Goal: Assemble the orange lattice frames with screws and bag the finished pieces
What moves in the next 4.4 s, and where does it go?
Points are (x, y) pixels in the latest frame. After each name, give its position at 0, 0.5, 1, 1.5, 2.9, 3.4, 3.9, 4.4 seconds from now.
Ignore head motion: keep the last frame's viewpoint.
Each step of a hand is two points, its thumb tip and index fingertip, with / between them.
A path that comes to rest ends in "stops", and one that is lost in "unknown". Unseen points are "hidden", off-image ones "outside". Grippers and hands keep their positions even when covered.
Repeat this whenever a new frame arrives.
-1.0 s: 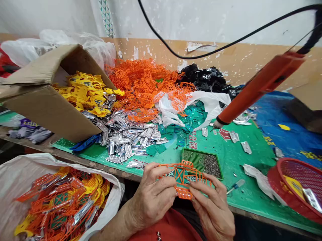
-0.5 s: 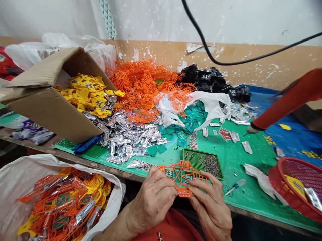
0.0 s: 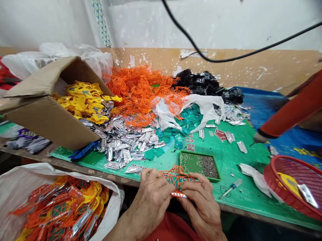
orange lattice frame with green insert: (176, 179) (167, 202) (165, 182) (163, 179) (169, 193) (173, 196) stops
orange electric screwdriver: (294, 110) (294, 110) (294, 110) (255, 113) (242, 140) (277, 137) (260, 143) (256, 142)
left hand: (170, 190)/(173, 199) (178, 195)/(174, 204) (171, 174)/(167, 187) (170, 172)/(171, 180) (174, 184)/(173, 193) (182, 189)/(176, 198) stops
right hand: (181, 194)/(179, 196) (176, 189)/(173, 183) (261, 103)/(280, 90) (224, 126)/(225, 118) (211, 147)/(217, 141) (229, 149)/(237, 131) (210, 158)/(218, 137) (205, 159)/(214, 130)

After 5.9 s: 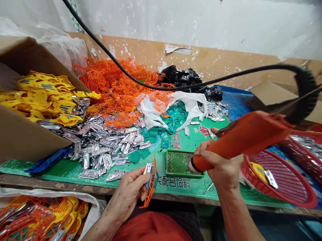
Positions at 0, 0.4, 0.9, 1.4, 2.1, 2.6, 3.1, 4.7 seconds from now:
orange lattice frame with green insert: (151, 183) (153, 182) (154, 179) (157, 181) (159, 188) (159, 187) (159, 188) (113, 203)
orange electric screwdriver: (238, 139) (231, 142) (230, 144) (239, 140) (227, 136) (224, 134) (217, 134) (205, 121)
left hand: (154, 173)/(155, 175) (156, 173)/(154, 176) (156, 170)/(153, 174) (155, 167)/(153, 173) (158, 170)/(160, 171) (158, 170)/(160, 172) (159, 169)/(161, 172) (102, 185)/(106, 187)
right hand: (202, 149)/(211, 135) (199, 151)/(205, 146) (197, 152)/(203, 146) (204, 148)/(209, 139) (182, 153)/(189, 132) (177, 155)/(183, 130) (170, 156)/(176, 146) (152, 159)/(153, 146)

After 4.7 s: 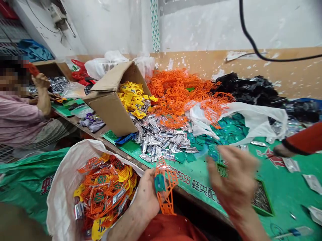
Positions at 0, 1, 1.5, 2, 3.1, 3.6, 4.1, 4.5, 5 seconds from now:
orange lattice frame with green insert: (165, 186) (169, 172) (176, 175) (180, 174) (178, 175) (175, 173) (184, 174) (187, 175) (192, 180)
small silver plate: hidden (181, 170) (183, 170) (186, 168) (189, 168) (194, 169) (203, 168) (213, 177) (197, 175)
left hand: (157, 168)/(162, 171) (159, 155)/(165, 160) (163, 156)/(169, 163) unknown
right hand: (207, 164)/(213, 151) (186, 172)/(183, 178) (187, 172)/(187, 180) (190, 170)/(190, 178) (192, 169)/(192, 176) (193, 169)/(193, 174) (200, 171)/(199, 169) (209, 182)/(201, 165) (203, 173)/(202, 179)

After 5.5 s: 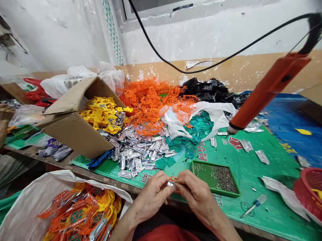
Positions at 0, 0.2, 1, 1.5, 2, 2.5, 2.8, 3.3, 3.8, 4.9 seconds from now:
orange lattice frame with green insert: (172, 182) (178, 182) (184, 183) (185, 188) (187, 189) (187, 185) (188, 184) (188, 187) (188, 186) (184, 193)
small silver plate: (171, 184) (178, 186) (181, 200) (183, 206) (184, 206) (185, 202) (187, 202) hidden hidden hidden
left hand: (176, 186)/(177, 194) (178, 186)/(181, 190) (184, 202)/(186, 199) (187, 210)/(186, 205) (187, 211)/(191, 206) (185, 205)/(188, 194) (175, 198)/(182, 197) (178, 202)/(187, 204) (176, 199)/(187, 196) (182, 211)/(191, 217)
right hand: (177, 184)/(176, 190) (184, 189)/(183, 184) (192, 203)/(189, 205) (194, 210)/(189, 209) (195, 209)/(192, 208) (195, 204)/(190, 199) (199, 205)/(192, 198) (199, 206)/(193, 199) (197, 205)/(191, 201) (194, 212)/(191, 213)

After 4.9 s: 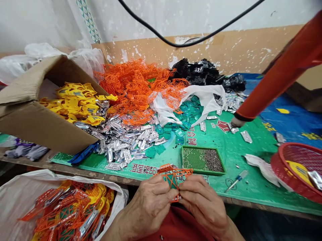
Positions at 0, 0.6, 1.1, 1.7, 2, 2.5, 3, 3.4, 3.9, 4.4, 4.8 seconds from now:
orange lattice frame with green insert: (173, 179) (164, 190) (167, 181) (170, 179) (166, 178) (171, 173) (171, 173) (171, 173) (173, 173) stops
orange electric screwdriver: (279, 72) (279, 72) (279, 72) (278, 82) (265, 72) (240, 122) (233, 127) (232, 128) (234, 127) (243, 111) (228, 114)
small silver plate: hidden (163, 179) (166, 176) (168, 170) (163, 168) (168, 166) (169, 166) (169, 166) (172, 167) stops
left hand: (171, 197)/(180, 201) (166, 184)/(167, 191) (170, 180)/(173, 184) (172, 174)/(173, 179) (166, 169)/(167, 173) (174, 169)/(175, 171) (173, 169)/(177, 170) (173, 169)/(176, 172) (179, 171)/(182, 170) (178, 171)/(182, 173) (178, 175)/(181, 177)
right hand: (182, 197)/(179, 198) (168, 177)/(165, 169) (255, 114)/(313, 97) (266, 76)/(292, 62) (235, 81)/(237, 77) (206, 132)/(210, 130) (202, 137)/(207, 132) (202, 136)/(206, 129) (202, 138)/(206, 133) (214, 132)/(224, 116) (195, 138)/(206, 115)

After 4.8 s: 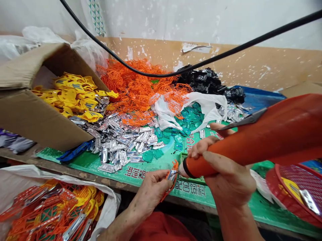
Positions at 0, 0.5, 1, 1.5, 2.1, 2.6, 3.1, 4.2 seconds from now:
orange electric screwdriver: (262, 139) (258, 137) (254, 141) (264, 143) (250, 149) (247, 151) hidden (257, 155)
small silver plate: (172, 176) (172, 176) (173, 178) (164, 171) (164, 169) (164, 168) (170, 170) (171, 180)
left hand: (176, 184)/(179, 186) (178, 182)/(179, 187) (179, 185)/(183, 187) (170, 175)/(169, 177) (172, 172)/(167, 175) (171, 173)/(168, 171) (174, 172)/(174, 176) (176, 173)/(172, 183)
right hand: (202, 150)/(215, 127) (196, 151)/(208, 126) (191, 157)/(195, 152) (213, 152)/(223, 141) (208, 155)/(214, 154) (206, 155)/(213, 153) unknown

